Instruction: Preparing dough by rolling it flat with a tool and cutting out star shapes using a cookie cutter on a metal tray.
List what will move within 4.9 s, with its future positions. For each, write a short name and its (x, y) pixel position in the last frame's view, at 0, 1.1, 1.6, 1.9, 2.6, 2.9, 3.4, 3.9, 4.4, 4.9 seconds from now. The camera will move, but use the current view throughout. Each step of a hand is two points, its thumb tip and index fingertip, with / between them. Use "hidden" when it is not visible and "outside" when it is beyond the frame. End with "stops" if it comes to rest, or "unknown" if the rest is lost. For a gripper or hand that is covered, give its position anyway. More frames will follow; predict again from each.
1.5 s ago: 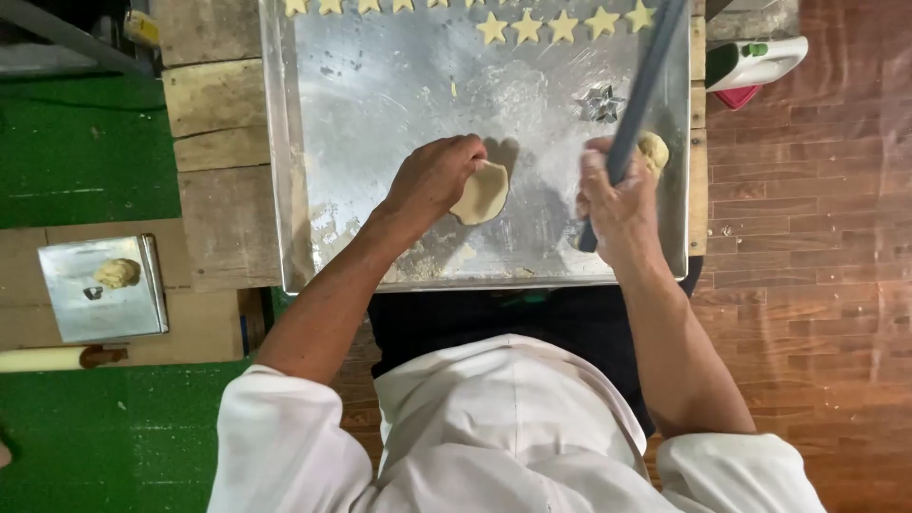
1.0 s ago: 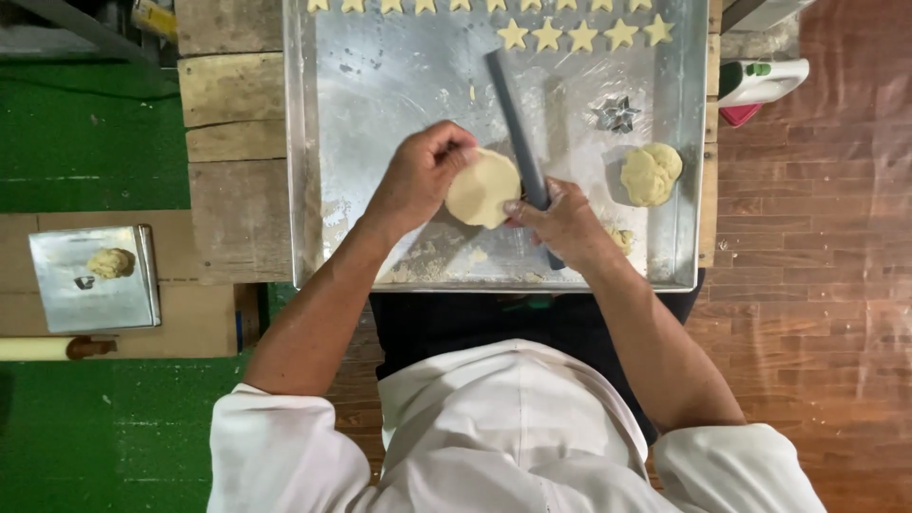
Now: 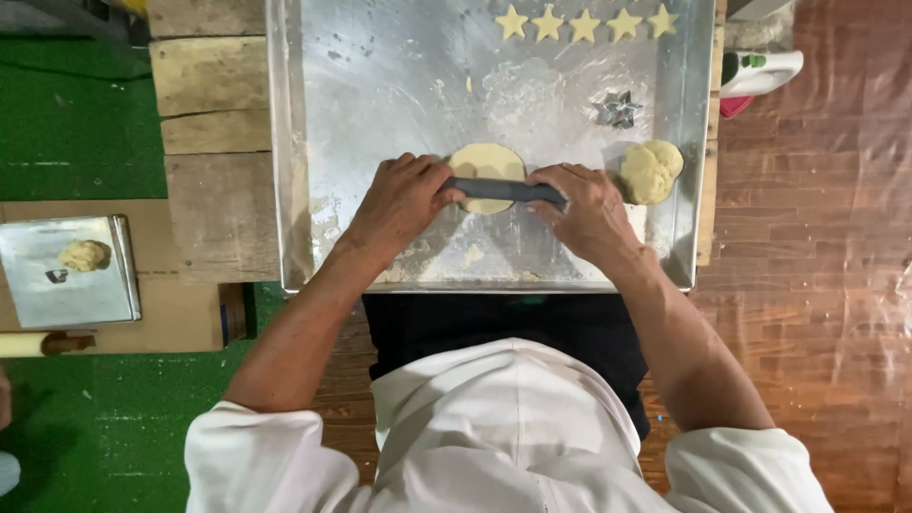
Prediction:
dark gray rolling pin: (502, 190) (491, 188) (491, 204) (492, 205) (484, 166) (486, 185) (490, 216) (495, 233) stops
flat round sheet of dough: (486, 175) (486, 175) (486, 175) (486, 175) (486, 175) (486, 175) (486, 175) (487, 184) (484, 196) (493, 155)
left hand: (460, 192)/(448, 180) (448, 170)/(445, 127) (457, 203)/(446, 163) (457, 204)/(446, 164) (438, 113)/(429, 73) (445, 154)/(438, 114) (455, 230)/(444, 185) (473, 163)/(472, 138) (469, 172)/(479, 161) (475, 135)/(478, 114)
right hand: (530, 202)/(526, 182) (529, 162)/(532, 112) (527, 190)/(531, 147) (526, 192)/(531, 149) (522, 112)/(535, 67) (520, 150)/(527, 106) (522, 219)/(533, 173) (509, 164)/(505, 143) (496, 177)/(495, 173) (513, 149)/(504, 125)

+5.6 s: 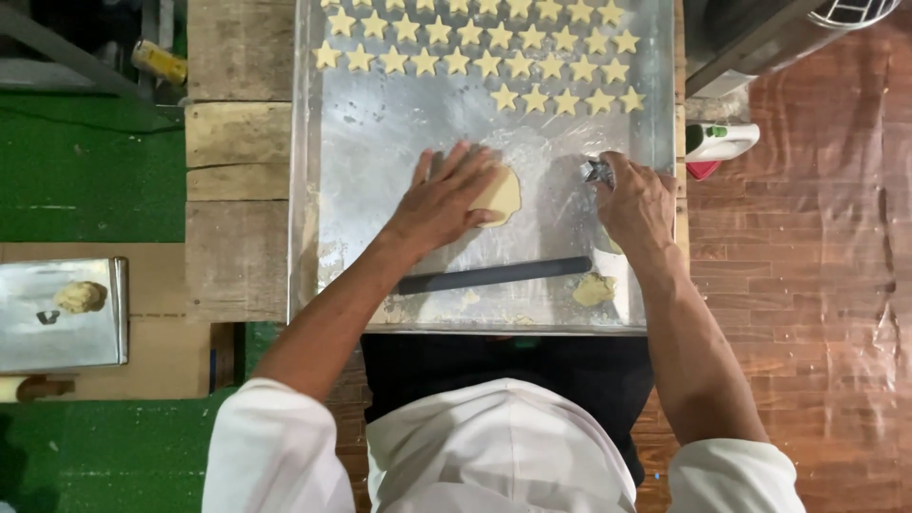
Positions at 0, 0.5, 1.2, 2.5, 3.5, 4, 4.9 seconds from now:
dark gray rolling pin: (494, 275) (494, 275) (494, 275) (494, 275) (494, 275) (491, 261) (487, 177)
metal star cookie cutter: (597, 172) (533, 177) (493, 175) (487, 177) stops
left hand: (498, 214)/(496, 171) (466, 188)/(463, 159) (484, 203)/(485, 155) (481, 204)/(487, 155) (459, 155)/(462, 128) (441, 276)/(434, 263) (436, 175)/(425, 181)
right hand: (599, 188)/(604, 159) (536, 194)/(534, 168) (495, 185)/(493, 162) (487, 186)/(490, 162) (488, 164)/(495, 146) (527, 261)/(526, 245) (521, 176)/(520, 164)

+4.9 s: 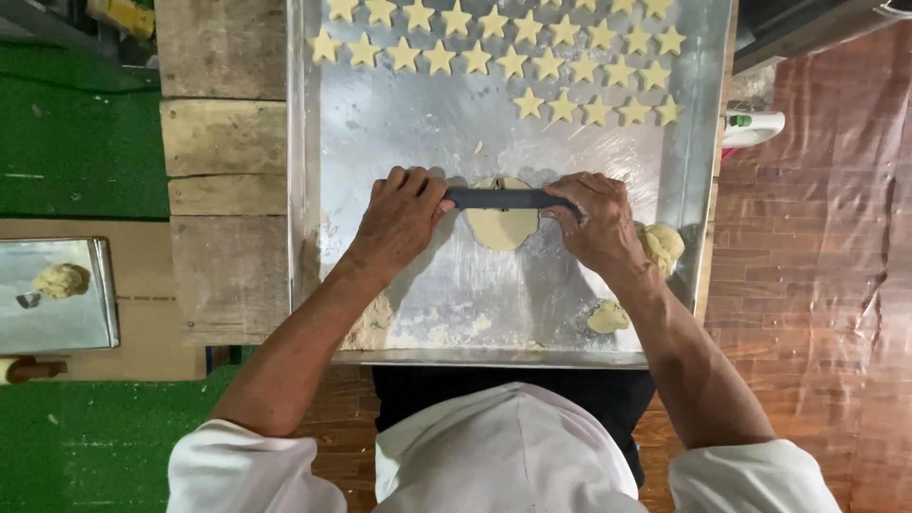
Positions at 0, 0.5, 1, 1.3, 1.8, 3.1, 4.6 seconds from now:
dark gray rolling pin: (504, 198) (504, 184) (505, 201) (507, 196) (504, 202) (516, 299) (514, 319)
metal star cookie cutter: (499, 192) (499, 192) (499, 192) (499, 192) (499, 192) (493, 195) (513, 266)
left hand: (451, 200)/(437, 201) (455, 168)/(430, 186) (457, 203)/(435, 197) (459, 186)/(434, 187) (454, 186)/(434, 184) (468, 278)/(455, 268) (507, 267)/(520, 240)
right hand: (543, 204)/(543, 191) (545, 184)/(543, 177) (540, 205)/(544, 192) (545, 198)/(542, 187) (542, 201)/(540, 191) (499, 206)/(510, 197) (534, 285)/(548, 247)

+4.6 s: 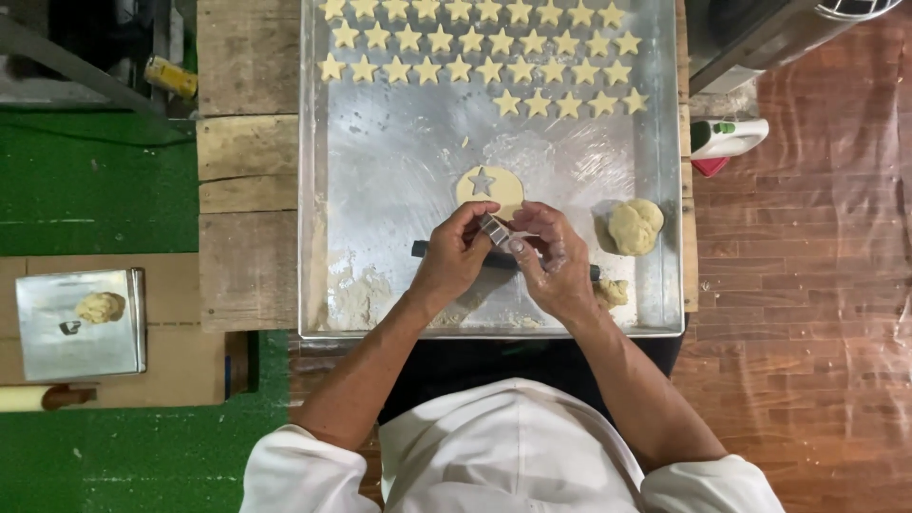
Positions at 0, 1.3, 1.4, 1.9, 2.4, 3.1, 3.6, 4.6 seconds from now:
metal star cookie cutter: (497, 231) (499, 271) (499, 273) (501, 279) (469, 254) (428, 249) (433, 252) (435, 253)
star-shaped dough piece: hidden (510, 270) (510, 272) (513, 277) (533, 210) (477, 117) (475, 115) (475, 106)
left hand: (492, 232)/(502, 207) (502, 263)/(506, 253) (497, 264)/(507, 253) (501, 275)/(511, 255) (465, 254)/(483, 236) (427, 246)/(437, 231) (433, 252)/(443, 233) (436, 254)/(446, 235)
right hand: (514, 240)/(525, 207) (523, 272)/(526, 247) (525, 270)/(527, 253) (521, 270)/(515, 265) (544, 216)/(537, 207) (503, 143)/(501, 117) (490, 134)/(489, 110) (491, 128)/(497, 122)

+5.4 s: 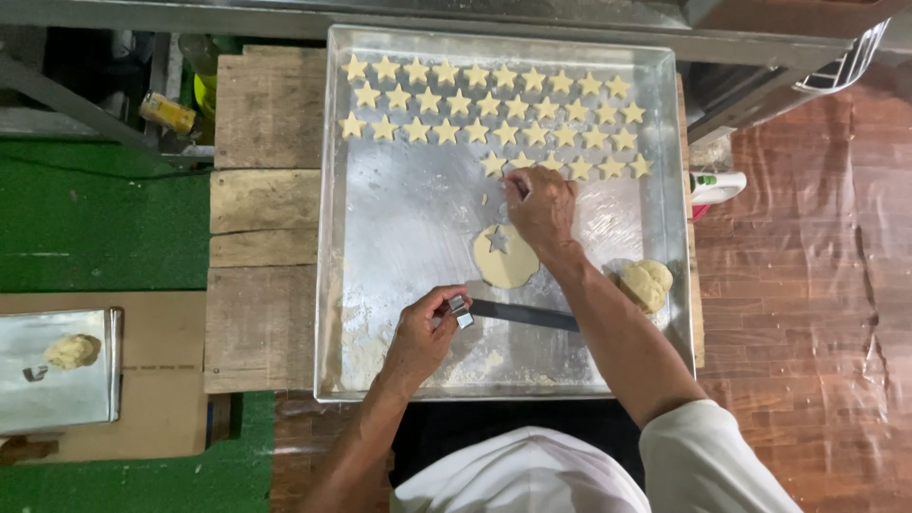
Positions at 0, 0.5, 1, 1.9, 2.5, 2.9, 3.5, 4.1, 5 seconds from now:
metal star cookie cutter: (460, 311) (500, 287) (527, 264) (535, 264) (535, 252) (529, 246) stops
left hand: (461, 311)/(472, 292) (487, 292)/(485, 273) (526, 277)/(530, 252) (527, 280)/(532, 252) (507, 273)/(514, 261) (513, 274)/(513, 263) stops
right hand: (509, 184)/(510, 180) (521, 303)/(524, 272) (542, 276)/(541, 270) (547, 264)/(545, 260) (553, 255)/(549, 254) (542, 252)/(536, 251) (540, 245)/(536, 245) stops

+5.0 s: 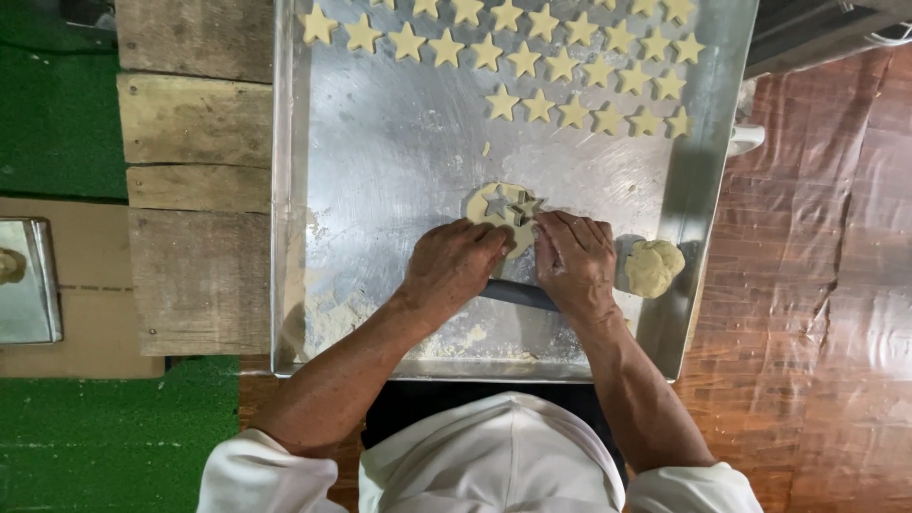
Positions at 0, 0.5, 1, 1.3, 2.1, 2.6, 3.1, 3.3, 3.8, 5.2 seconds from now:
dark gray rolling pin: (517, 294) (513, 292) (524, 256) (532, 214) (531, 200) (532, 196) (530, 208) (535, 209) (504, 330) (504, 330)
metal star cookie cutter: (526, 208) (528, 208) (528, 208) (528, 208) (528, 208) (528, 208) (528, 208) (528, 208) (527, 207) (554, 242)
left hand: (506, 247)/(504, 239) (460, 299)/(457, 281) (480, 267)/(470, 249) (491, 214)/(478, 200) (504, 188)/(466, 190) (499, 176)/(467, 180) (494, 205)/(471, 192) (500, 192)/(477, 177) (458, 281)/(446, 279) (544, 252)/(546, 221)
right hand: (540, 223)/(536, 216) (551, 311)/(558, 285) (569, 268)/(568, 252) (575, 228)/(575, 217) (578, 209)/(570, 199) (573, 209)/(573, 201) (571, 229)/(573, 215) (581, 252)/(576, 228) (539, 224)/(540, 199) (555, 255)/(558, 232)

